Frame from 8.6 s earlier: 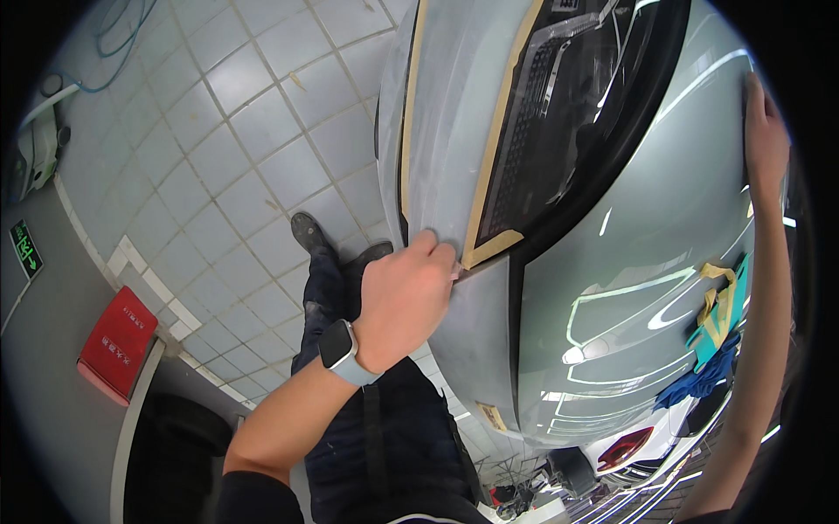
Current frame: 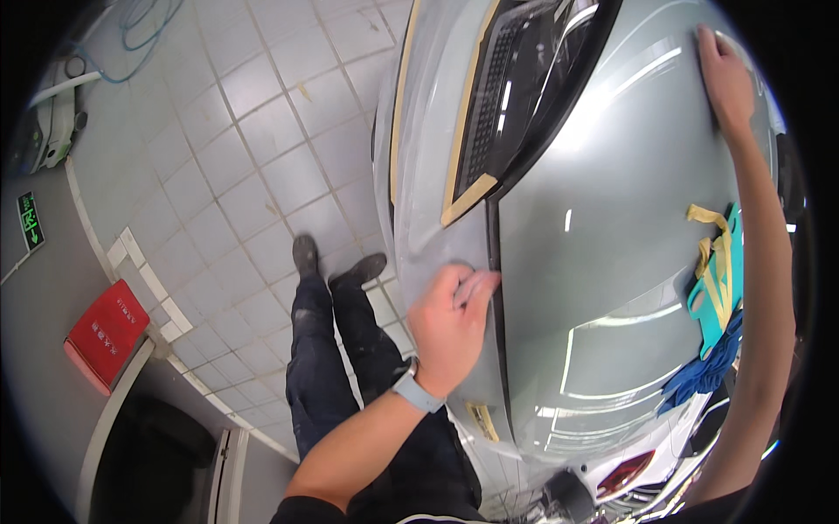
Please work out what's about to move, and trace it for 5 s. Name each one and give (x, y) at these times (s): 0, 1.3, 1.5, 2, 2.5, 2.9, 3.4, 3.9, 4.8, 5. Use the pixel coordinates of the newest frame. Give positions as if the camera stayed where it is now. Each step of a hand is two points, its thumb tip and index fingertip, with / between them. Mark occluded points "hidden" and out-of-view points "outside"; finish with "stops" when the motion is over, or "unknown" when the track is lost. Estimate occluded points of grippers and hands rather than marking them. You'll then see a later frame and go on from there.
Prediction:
small folded sandpaper: (467, 288) (489, 348) (494, 372) (491, 379) (489, 319) (470, 182) (484, 269) (495, 381) (503, 421) (505, 424)
left hand: (488, 260)/(475, 264) (503, 353)/(486, 347) (504, 377)/(487, 376) (503, 378)/(487, 382) (491, 325)/(478, 322) (487, 193)/(458, 183) (497, 271)/(467, 269) (497, 380)/(482, 387) (510, 420)/(498, 425) (510, 423)/(498, 428)
right hand: (699, 26)/(709, 31) (605, 403)/(605, 416) (600, 406)/(601, 417) (589, 423)/(592, 433) (588, 418)/(592, 431) (589, 422)/(592, 434) (589, 420)/(591, 433) (585, 427)/(589, 436) (594, 439)/(596, 446) (595, 438)/(597, 445)

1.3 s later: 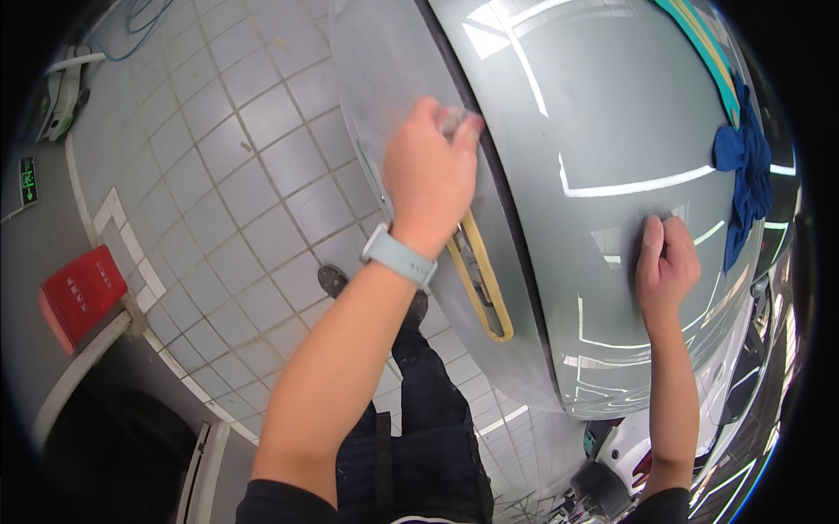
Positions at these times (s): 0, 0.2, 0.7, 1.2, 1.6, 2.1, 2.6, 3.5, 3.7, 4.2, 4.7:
small folded sandpaper: (452, 123) (474, 178) (464, 157) (440, 83) outside (415, 20) (480, 197) (509, 275) (519, 324) (533, 356) (537, 370)
left hand: (471, 123)/(449, 128) (490, 183)/(466, 191) (483, 157)/(460, 167) (446, 91)/(430, 93) outside (428, 18)/(398, 26) (484, 200)/(463, 207) (523, 287)/(505, 298) (526, 322)/(510, 332) (543, 353)/(526, 363) (548, 366)/(533, 375)
right hand: (652, 217)/(660, 248) (647, 213)/(657, 244) (642, 267)/(651, 294) (637, 273)/(649, 299) (641, 288)/(649, 312) (639, 282)/(648, 307) (639, 278)/(648, 303) (646, 350)/(651, 365) (648, 347)/(652, 361) (650, 345)/(654, 357) (650, 345)/(653, 353)

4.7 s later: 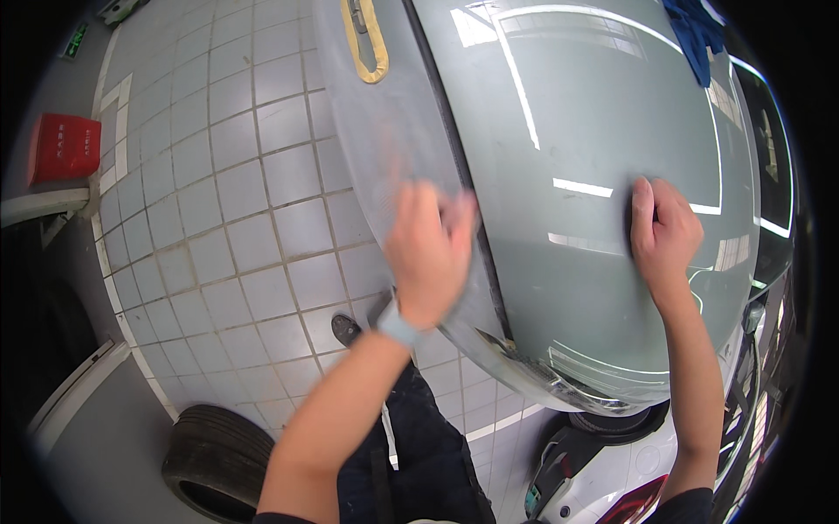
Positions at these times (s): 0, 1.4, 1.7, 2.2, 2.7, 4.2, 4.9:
small folded sandpaper: (450, 210) (471, 294) (476, 306) (404, 288) (437, 328) (434, 304) (462, 283)
left hand: (470, 208)/(443, 219) (488, 294)/(467, 307) (490, 315)/(471, 331) (414, 283)/(405, 281) (434, 314)/(427, 313) (454, 285)/(450, 303) (463, 275)/(456, 291)
right hand: (639, 178)/(651, 212) (637, 173)/(647, 206) (636, 171)/(644, 202) (635, 167)/(642, 192) (629, 150)/(637, 154) (529, 353)/(538, 372) (533, 351)/(541, 372)

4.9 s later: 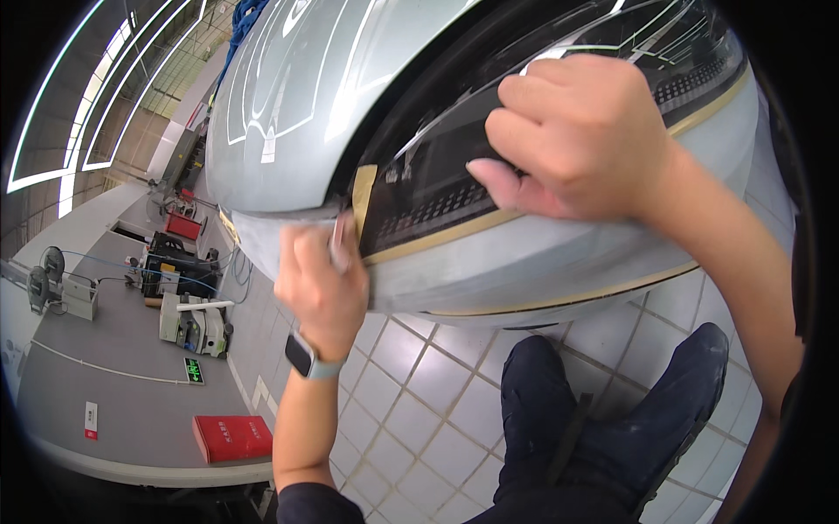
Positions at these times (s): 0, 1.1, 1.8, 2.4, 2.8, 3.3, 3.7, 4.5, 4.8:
small folded sandpaper: (343, 240) (341, 258) (351, 256) (336, 277) (378, 321) (453, 275) (512, 242) (477, 250) (441, 258)
left hand: (342, 234)/(330, 248) (341, 256)/(325, 268) (355, 238)/(336, 249) (347, 264)/(329, 272) (363, 293)/(354, 302) (440, 287)/(413, 266) (516, 278)/(500, 241) (466, 299)/(459, 275) (443, 295)/(436, 274)
right hand: (508, 159)/(543, 145) (505, 155)/(546, 144) (506, 155)/(547, 146) (513, 159)/(545, 145) (501, 163)/(542, 150) (518, 300)/(478, 269) (549, 272)/(521, 237) (495, 291)/(465, 266) (484, 288)/(467, 265)

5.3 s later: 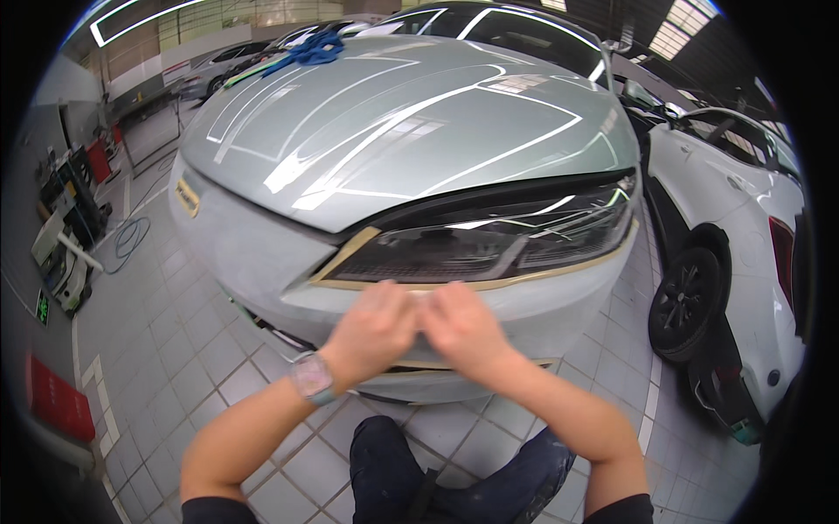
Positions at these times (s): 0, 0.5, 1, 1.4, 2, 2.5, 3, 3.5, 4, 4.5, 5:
small folded sandpaper: (419, 297) (509, 286) (614, 260) (577, 274) (619, 250) (543, 289) (626, 302) (627, 288) (612, 274) stops
left hand: (417, 326)/(420, 309) (504, 318)/(504, 303) (599, 290)/(600, 276) (569, 304)/(573, 285) (623, 275)/(623, 261) (543, 312)/(545, 291) (619, 337)/(627, 308) (618, 205)/(628, 181) (592, 141)/(597, 119) stops
right hand: (442, 327)/(440, 314) (525, 315)/(520, 295) (610, 283)/(609, 264) (592, 294)/(590, 277) (616, 264)/(617, 251) (559, 307)/(551, 282) (622, 289)/(607, 286) (629, 270)/(619, 278) (612, 258)/(599, 266) stops

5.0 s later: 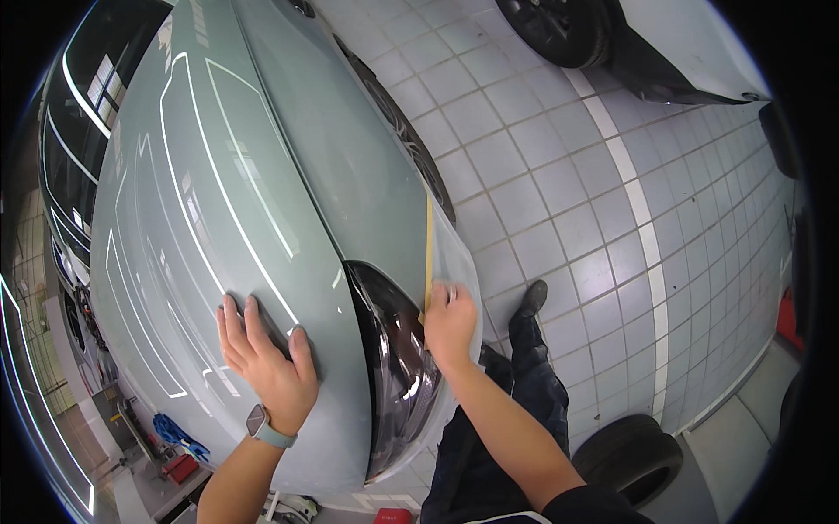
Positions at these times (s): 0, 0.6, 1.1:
small folded sandpaper: (447, 295) (444, 287) (443, 237)
left hand: (293, 335)/(248, 300) (288, 343)/(241, 309) (287, 349)/(234, 318)
right hand: (437, 294)/(435, 301) (434, 266)/(434, 273) (432, 225)/(433, 236)

